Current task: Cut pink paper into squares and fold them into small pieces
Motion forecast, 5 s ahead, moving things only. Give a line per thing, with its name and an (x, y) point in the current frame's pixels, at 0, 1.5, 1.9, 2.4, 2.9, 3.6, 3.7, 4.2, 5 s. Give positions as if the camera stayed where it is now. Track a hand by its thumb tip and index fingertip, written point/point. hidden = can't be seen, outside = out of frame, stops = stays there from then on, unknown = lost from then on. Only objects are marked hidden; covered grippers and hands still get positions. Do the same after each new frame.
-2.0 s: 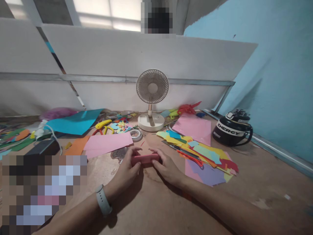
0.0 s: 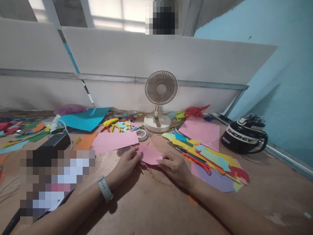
left hand: (148, 152)/(147, 152) (139, 152)/(139, 157) (138, 154)/(144, 142) (149, 209)/(147, 210) outside/(159, 200) outside/(164, 194) outside/(164, 194) outside/(164, 193) outside/(163, 194)
right hand: (158, 163)/(158, 166) (160, 162)/(158, 161) (163, 161)/(160, 160) (159, 202)/(157, 206) (165, 193)/(161, 194) (158, 186)/(165, 188) (159, 187)/(166, 187) stops

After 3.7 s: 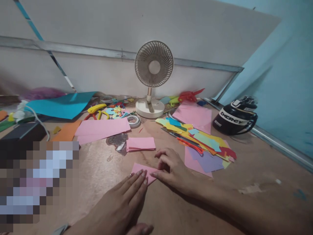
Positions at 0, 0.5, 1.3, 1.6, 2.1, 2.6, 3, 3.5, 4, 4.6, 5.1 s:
left hand: (148, 228)/(158, 181) (147, 223)/(158, 180) (150, 222)/(158, 181) (148, 222)/(155, 183) (148, 221)/(151, 184) (157, 225)/(161, 183) (164, 230)/(157, 188) (145, 229)/(151, 187) (140, 202)/(146, 178) (141, 202)/(147, 172) (144, 215)/(148, 179)
right hand: (153, 172)/(159, 172) (153, 172)/(159, 171) (153, 172)/(159, 171) (154, 172)/(159, 171) (154, 171)/(157, 164) (160, 170)/(158, 164) (160, 171)/(158, 164) (161, 170)/(159, 168) (159, 180)/(156, 182) (157, 187)/(150, 175) (155, 197)/(147, 196)

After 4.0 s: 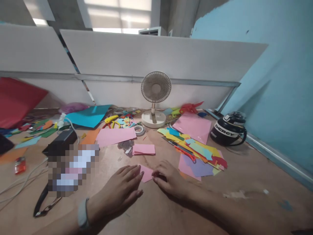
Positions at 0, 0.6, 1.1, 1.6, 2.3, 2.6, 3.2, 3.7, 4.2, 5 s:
single small pink paper piece: (145, 174) (146, 174) (144, 174) (144, 172) (147, 175) (147, 167) (147, 164) (145, 165) (145, 164) (146, 161)
left hand: (140, 191)/(146, 176) (141, 192)/(146, 171) (142, 201)/(147, 176) (144, 205)/(147, 171) (143, 177)/(148, 166) (143, 168)/(148, 159) (140, 173)/(149, 167) (144, 170)/(144, 172) (141, 170)/(145, 167) (142, 169)/(145, 167)
right hand: (155, 178)/(152, 179) (153, 182)/(149, 174) (150, 188)/(145, 187) (149, 204)/(148, 175) (147, 161)/(146, 158) (148, 156)/(146, 155) (149, 161)/(149, 158) (147, 161)/(145, 161) (148, 159)/(145, 159) (151, 162)/(148, 163)

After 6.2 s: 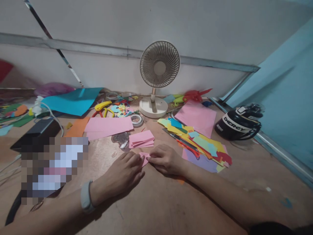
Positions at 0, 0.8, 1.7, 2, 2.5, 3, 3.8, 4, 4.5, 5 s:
left hand: (143, 171)/(142, 170) (143, 173)/(147, 160) (158, 181)/(156, 149) (156, 181)/(152, 150) (148, 183)/(146, 148) (149, 181)/(143, 150) (146, 181)/(146, 160) stops
right hand: (151, 163)/(147, 161) (149, 182)/(145, 156) (152, 175)/(149, 156) (152, 176)/(151, 154) (153, 171)/(153, 154) (151, 156)/(157, 154) (153, 159)/(156, 162) (153, 160)/(154, 165) (151, 164)/(148, 166) (150, 163)/(148, 165)

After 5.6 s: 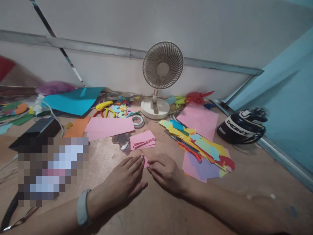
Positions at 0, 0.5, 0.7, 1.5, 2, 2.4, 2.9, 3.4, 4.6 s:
left hand: (147, 184)/(147, 164) (147, 184)/(145, 165) (146, 184)/(145, 165) (144, 175)/(146, 160) (143, 175)/(147, 162) (143, 174)/(146, 164) (146, 175)/(150, 161) (147, 175)/(150, 162) (144, 174)/(147, 164)
right hand: (150, 168)/(147, 169) (150, 168)/(146, 171) (151, 169)/(147, 171) (151, 167)/(147, 169) (151, 167)/(147, 170) (151, 167)/(147, 170) (150, 174)/(148, 175) (151, 173)/(148, 175) (143, 175)/(143, 154)

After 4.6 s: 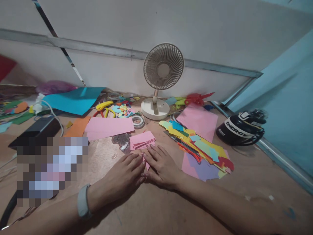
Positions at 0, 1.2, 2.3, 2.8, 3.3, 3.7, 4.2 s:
left hand: (144, 175)/(147, 164) (142, 174)/(146, 164) (141, 173)/(146, 164) (142, 174)/(149, 163) (142, 174)/(148, 165) (142, 174)/(148, 163) (145, 181)/(145, 160)
right hand: (143, 175)/(143, 154) (143, 177)/(142, 154) (146, 170)/(144, 155) (146, 171)/(144, 159) (150, 173)/(149, 171) (152, 165)/(147, 162) (155, 160)/(147, 155)

